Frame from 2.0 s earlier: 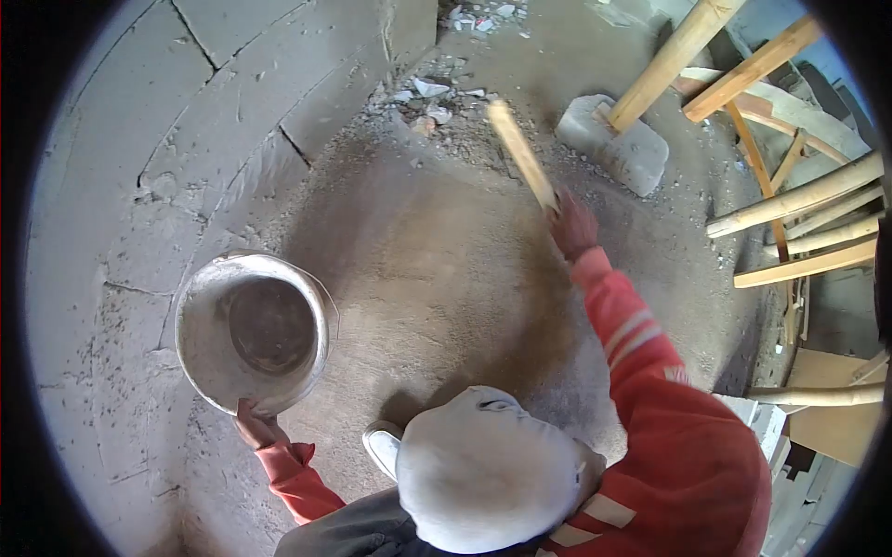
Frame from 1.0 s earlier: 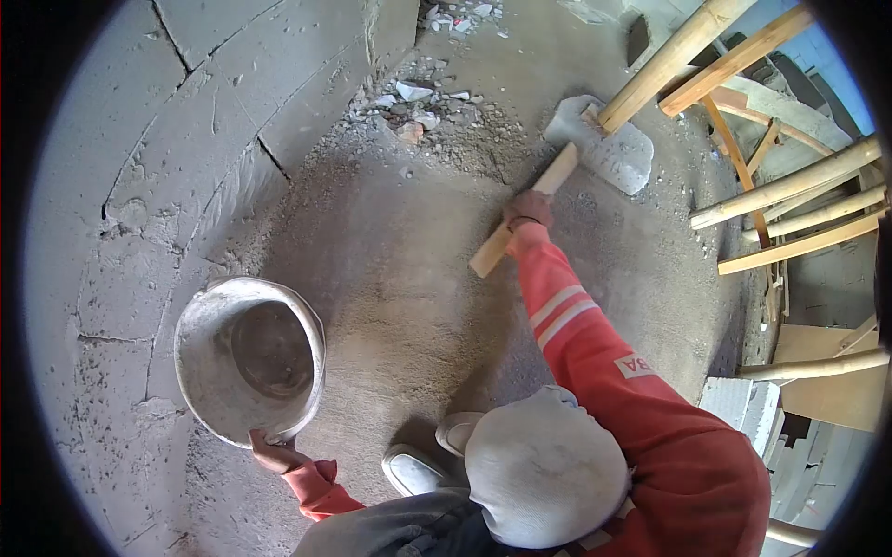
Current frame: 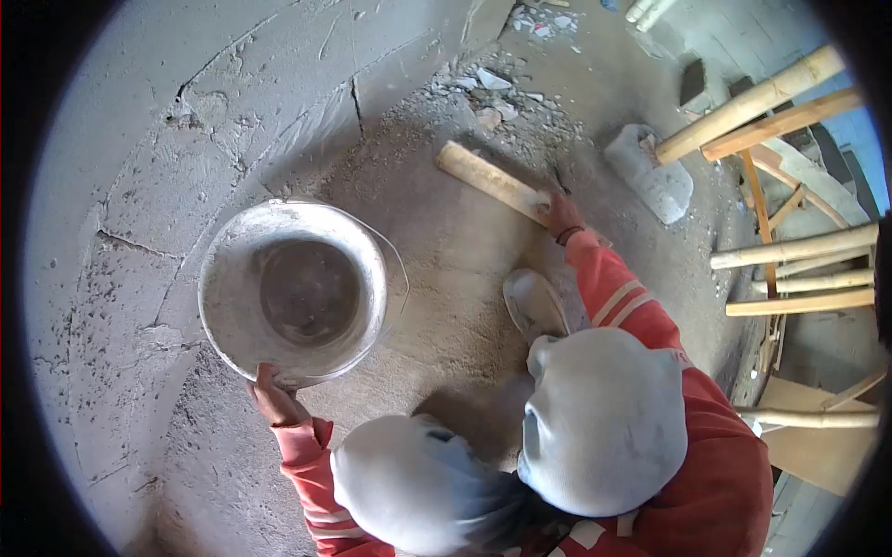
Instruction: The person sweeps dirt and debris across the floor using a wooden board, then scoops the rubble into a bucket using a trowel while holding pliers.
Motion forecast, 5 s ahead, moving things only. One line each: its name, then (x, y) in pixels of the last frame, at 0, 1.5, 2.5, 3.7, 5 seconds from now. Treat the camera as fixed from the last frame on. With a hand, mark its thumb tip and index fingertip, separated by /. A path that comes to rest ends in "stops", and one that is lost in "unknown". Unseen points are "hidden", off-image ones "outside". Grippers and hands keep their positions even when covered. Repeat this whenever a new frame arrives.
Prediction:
gray bucket: (293, 292) (282, 323) (288, 315) (272, 329) (282, 319)
wooden board: (519, 195) (455, 155) (522, 113) (559, 66) (514, 117)
pile of rubble: (488, 100) (488, 100) (509, 70) (536, 28) (533, 34)
left hand: (271, 366)/(266, 353) (267, 395)/(272, 394) (283, 389)/(283, 388) (271, 396)/(269, 385) (288, 389)/(289, 388)
right hand: (537, 208)/(539, 193) (476, 162)/(476, 149) (532, 127)/(536, 117) (569, 72)/(576, 68) (521, 128)/(524, 111)

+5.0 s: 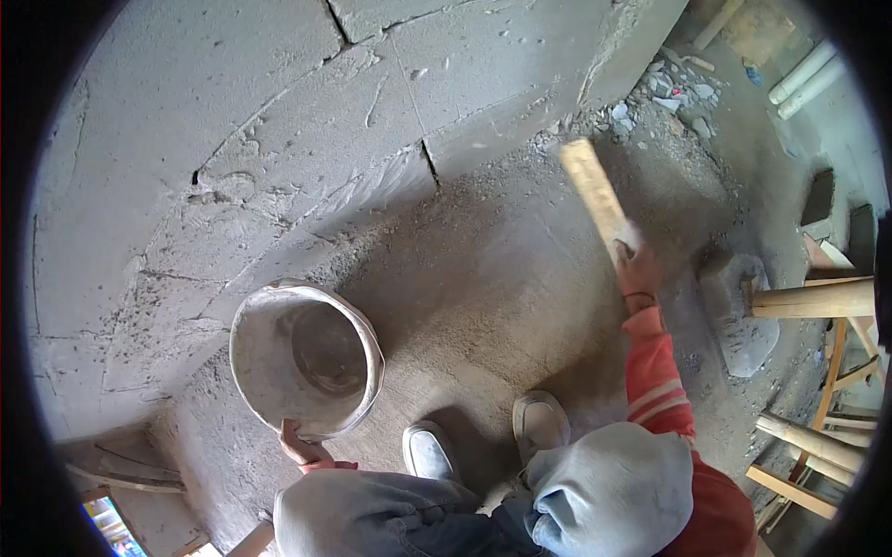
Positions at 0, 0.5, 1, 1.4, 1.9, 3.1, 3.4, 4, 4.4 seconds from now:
wooden board: (610, 223) (651, 203) (492, 299) (674, 200) (675, 331) (663, 488) (664, 400) (598, 254) (631, 199)
left hand: (291, 421)/(294, 417) (294, 423)/(294, 410) (287, 417)/(285, 402) (287, 422)/(281, 408) (281, 409)/(279, 398) (299, 386)/(292, 374) (301, 381)/(295, 371) (282, 418)/(281, 404) (283, 420)/(281, 405)
right hand: (613, 239)/(625, 218) (653, 219)/(669, 214) (511, 308)/(511, 291) (679, 220)/(691, 219) (662, 351)/(682, 334) (658, 489)/(676, 482) (647, 412)/(666, 401) (603, 268)/(616, 253) (651, 209)/(654, 205)

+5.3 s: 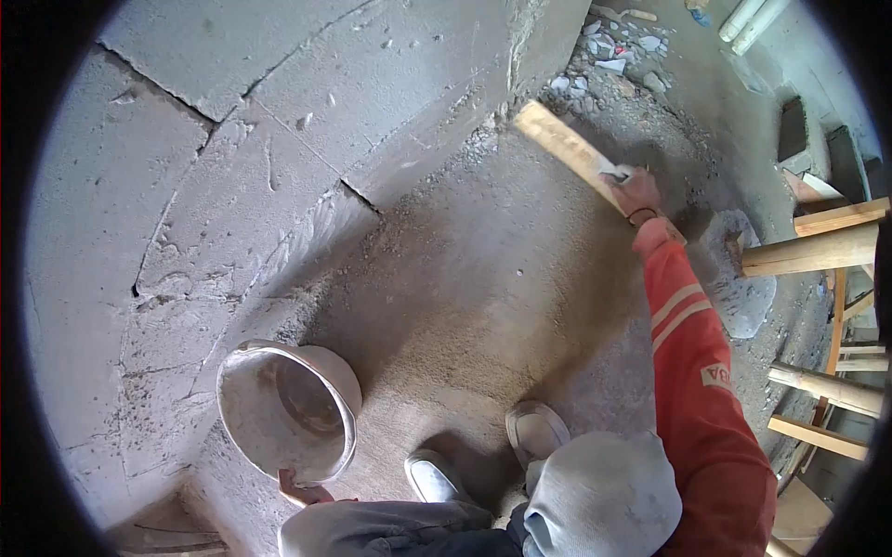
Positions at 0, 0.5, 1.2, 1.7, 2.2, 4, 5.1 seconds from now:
gray bucket: (288, 412) (290, 415) (288, 413) (290, 410) (231, 505) outside outside
wooden board: (588, 164) (614, 140) (556, 237) (617, 204) (768, 490) hidden (670, 30)
left hand: (286, 472)/(284, 460) (298, 483)/(285, 467) (281, 474)/(281, 465) (282, 456)/(288, 449) outside/(176, 529) unknown
right hand: (607, 175)/(619, 169) (619, 157)/(637, 163) (581, 251)/(597, 246) (633, 232)/(644, 232) (770, 530)/(770, 526) unknown

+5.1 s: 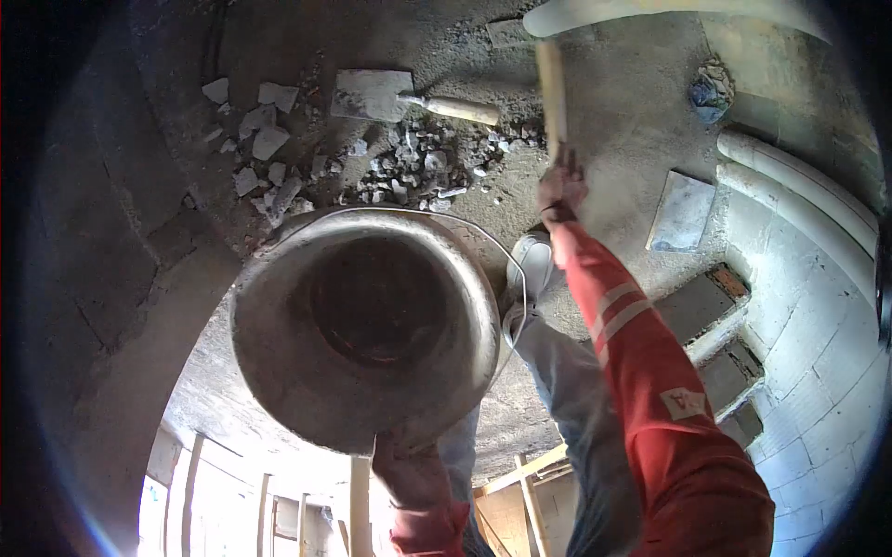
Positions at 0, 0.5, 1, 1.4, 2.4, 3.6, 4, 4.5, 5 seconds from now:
gray bucket: (365, 331) (404, 343) (386, 355) (333, 396) hidden (133, 25) (204, 76) (169, 50) (268, 123)
wooden board: (556, 125) (538, 143) (430, 177) (474, 6) hidden hidden hidden hidden hidden
left hand: (388, 429)/(391, 396) (415, 430)/(418, 407) (422, 430)/(412, 407) (376, 461)/(364, 432) unknown
right hand: (557, 165)/(566, 139) (526, 177)/(541, 150) (472, 221)/(465, 196) (507, 75)/(529, 28) unknown

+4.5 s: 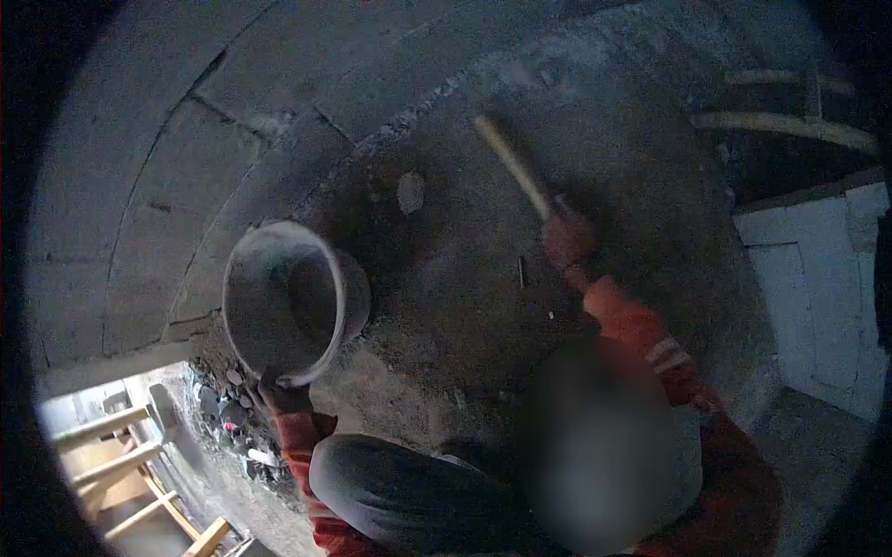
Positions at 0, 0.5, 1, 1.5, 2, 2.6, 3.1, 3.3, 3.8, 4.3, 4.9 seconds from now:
gray bucket: (293, 302) (250, 449) (272, 460) (266, 451) (263, 440) stops
wooden board: (530, 188) (549, 172) (497, 214) (436, 291) (588, 230) (690, 216) (452, 166) (420, 193) (364, 247) (563, 182) (546, 150)
long metal pliers: (328, 334) (328, 334) (328, 334) (328, 334) (328, 334) (336, 323) (239, 392) (175, 416) (214, 535) (260, 550) (261, 501)
left hand: (272, 370)/(277, 355) (279, 496)/(278, 482) (296, 502)/(297, 493) (296, 490)/(298, 478) (349, 390)/(320, 373) (331, 353)/(315, 328) (173, 423)/(174, 387) (145, 449)/(142, 393) (161, 531)/(145, 502) (212, 553)/(198, 534) (209, 489)/(208, 476)
right hand: (549, 224)/(559, 211) (546, 201)/(553, 194) (515, 274)/(519, 255) (472, 317)/(472, 300) (593, 256)/(603, 230) (674, 252)/(691, 241) (451, 186)/(459, 176) (439, 209)/(443, 199) (380, 265)/(376, 247) (540, 215)/(553, 201) (552, 199)/(563, 173)

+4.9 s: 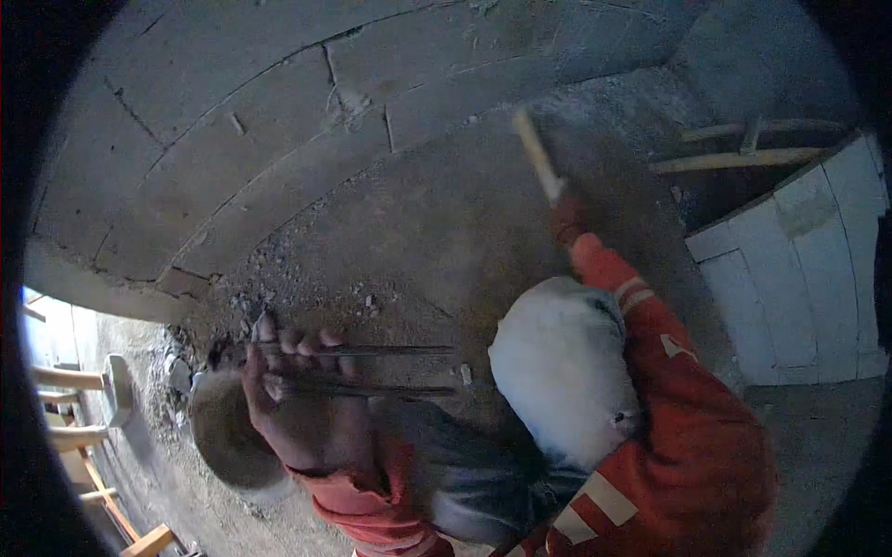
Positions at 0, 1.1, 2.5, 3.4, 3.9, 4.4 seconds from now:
wooden board: (546, 174) (447, 199) (505, 470) (513, 556) (572, 526) (515, 529)
long metal pliers: (328, 368) (285, 330) (604, 477) (645, 538) (712, 474) (668, 508)
white concrete block piece: hidden hidden (627, 520) (651, 516) (668, 477) (655, 487)
left hand: (252, 353)/(271, 322) (265, 349)/(261, 344) (616, 450)/(613, 447) (628, 521)/(632, 533) (696, 475)/(711, 468) (664, 499)/(671, 503)
right hand: (548, 211)/(557, 193) (476, 211)/(468, 198) (506, 451)/(492, 453) (512, 548)/outside (571, 515)/(559, 515) (520, 525)/(508, 521)

